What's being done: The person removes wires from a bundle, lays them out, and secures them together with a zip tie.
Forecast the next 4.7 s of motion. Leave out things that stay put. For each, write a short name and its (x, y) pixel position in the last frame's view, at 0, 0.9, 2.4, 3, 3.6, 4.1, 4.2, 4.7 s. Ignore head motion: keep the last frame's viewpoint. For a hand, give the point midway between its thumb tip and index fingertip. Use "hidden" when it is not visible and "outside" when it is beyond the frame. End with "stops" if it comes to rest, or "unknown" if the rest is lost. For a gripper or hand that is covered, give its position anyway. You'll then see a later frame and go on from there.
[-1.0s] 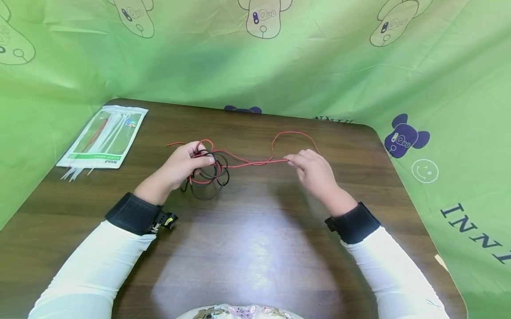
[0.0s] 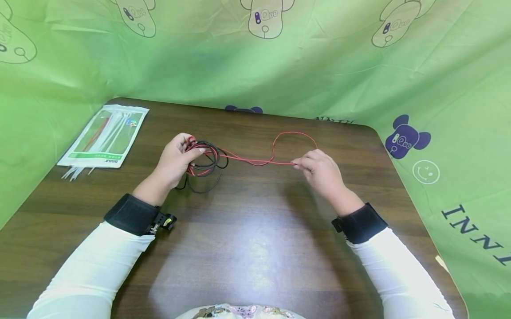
red wire: (224, 156) (216, 155) (219, 160) (228, 157) (231, 154) (231, 152) stops
tangled bundle of wires: (204, 159) (181, 150) (167, 178) (164, 176) (158, 170) (153, 168) (152, 168) (147, 170)
left hand: (198, 146) (175, 142) (168, 159) (170, 159) (162, 157) (156, 158) (155, 158) (149, 158)
right hand: (295, 165) (305, 167) (324, 155) (329, 153) (333, 151) (334, 149) (335, 148) (339, 147)

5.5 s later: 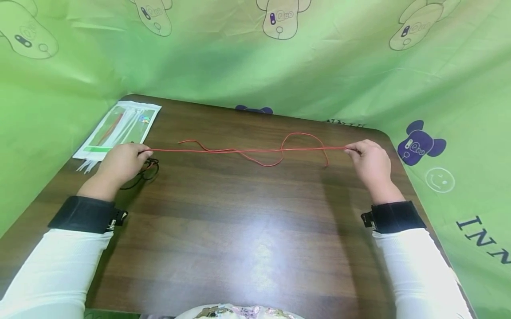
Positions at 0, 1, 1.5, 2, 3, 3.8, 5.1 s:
red wire: (241, 151) (242, 152) (243, 152) (243, 153) (244, 148) (260, 146) (263, 151)
tangled bundle of wires: (146, 170) (131, 171) (129, 173) (134, 174) (132, 178) (137, 155) (137, 155)
left hand: (145, 152) (133, 156) (128, 155) (123, 156) (121, 141) (154, 139) (168, 141)
right hand: (352, 147) (359, 149) (362, 149) (363, 150) (370, 151) (370, 155) (356, 162)

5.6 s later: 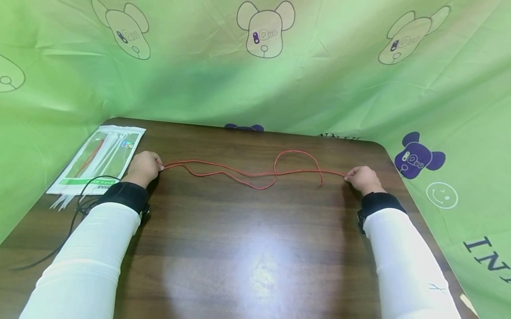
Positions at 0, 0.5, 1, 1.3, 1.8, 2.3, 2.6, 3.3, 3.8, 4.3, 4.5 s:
red wire: (254, 175) (258, 181) (255, 190) (240, 216) stops
tangled bundle of wires: (89, 198) (89, 198) (89, 198) (89, 198) (89, 198) (80, 234) (84, 233) (111, 220) (163, 209) (182, 205) (185, 202)
black wire: hidden hidden hidden hidden hidden hidden hidden (134, 217) (176, 213) (193, 215) (196, 212)
left hand: (156, 168) (158, 170) (151, 168) (132, 169) (118, 194) (105, 203) (107, 214) (143, 178) (182, 170) (199, 175) (203, 171)
right hand: (351, 180) (352, 180) (347, 178) (333, 189) (312, 204) (304, 205) (306, 206) (280, 205) (220, 208) (221, 212) (232, 207)

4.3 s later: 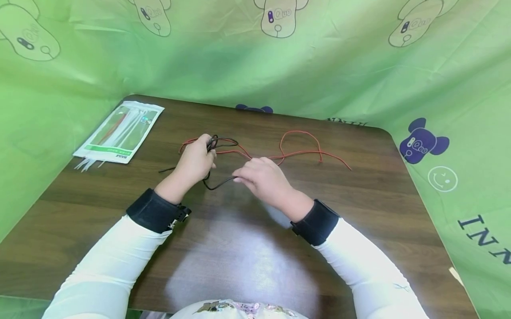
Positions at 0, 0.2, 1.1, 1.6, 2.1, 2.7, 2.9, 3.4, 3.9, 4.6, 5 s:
tangled bundle of wires: (212, 147) (212, 147) (227, 166) (228, 175) (227, 179) (223, 180) (220, 176) (216, 173) (215, 165) (217, 154) (216, 154)
black wire: (208, 182) (210, 180) (232, 165) (237, 170) (239, 171) (239, 176) (236, 174) (234, 169) (235, 161) (235, 154) (239, 156)
left hand: (213, 148) (217, 144) (235, 174) (244, 164) (237, 178) (238, 183) (234, 181) (229, 174) (230, 165) (224, 154) (227, 157)
right hand: (233, 179) (243, 176) (255, 165) (257, 166) (259, 165) (267, 164) (273, 160) (283, 157) (289, 155) (300, 148) (304, 147)

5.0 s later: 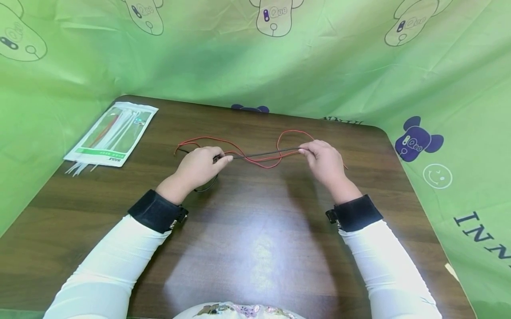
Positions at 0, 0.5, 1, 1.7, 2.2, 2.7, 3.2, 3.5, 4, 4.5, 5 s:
tangled bundle of wires: (214, 160) (212, 160) (216, 160) (218, 163) (214, 158) (213, 156) (210, 156) (211, 156) (207, 160) (202, 163) (200, 161)
black wire: (236, 158) (235, 159) (238, 155) (242, 159) (245, 152) (248, 151) (248, 151) (248, 151) (249, 154) stops
left hand: (224, 159) (221, 159) (224, 157) (225, 161) (222, 156) (221, 156) (216, 153) (215, 154) (212, 156) (209, 163) (203, 160)
right hand: (302, 148) (309, 146) (315, 141) (321, 140) (329, 137) (334, 142) (337, 146) (338, 146) (340, 148) stops

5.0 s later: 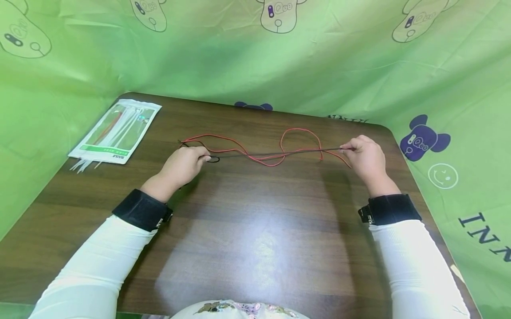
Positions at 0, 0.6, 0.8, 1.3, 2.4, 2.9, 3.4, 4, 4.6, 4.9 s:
tangled bundle of wires: (204, 159) (198, 157) (195, 158) (190, 159) (178, 164) (174, 162) (169, 163) (167, 162) (170, 159) (162, 161)
black wire: (253, 155) (257, 150) (258, 153) (260, 151) (263, 149) stops
left hand: (206, 158) (199, 151) (199, 155) (201, 158) (185, 159) (179, 159) (184, 160) (175, 159) (174, 154) (167, 155)
right hand: (346, 147) (354, 149) (355, 147) (360, 144) (367, 142) (369, 143) (376, 143) stops

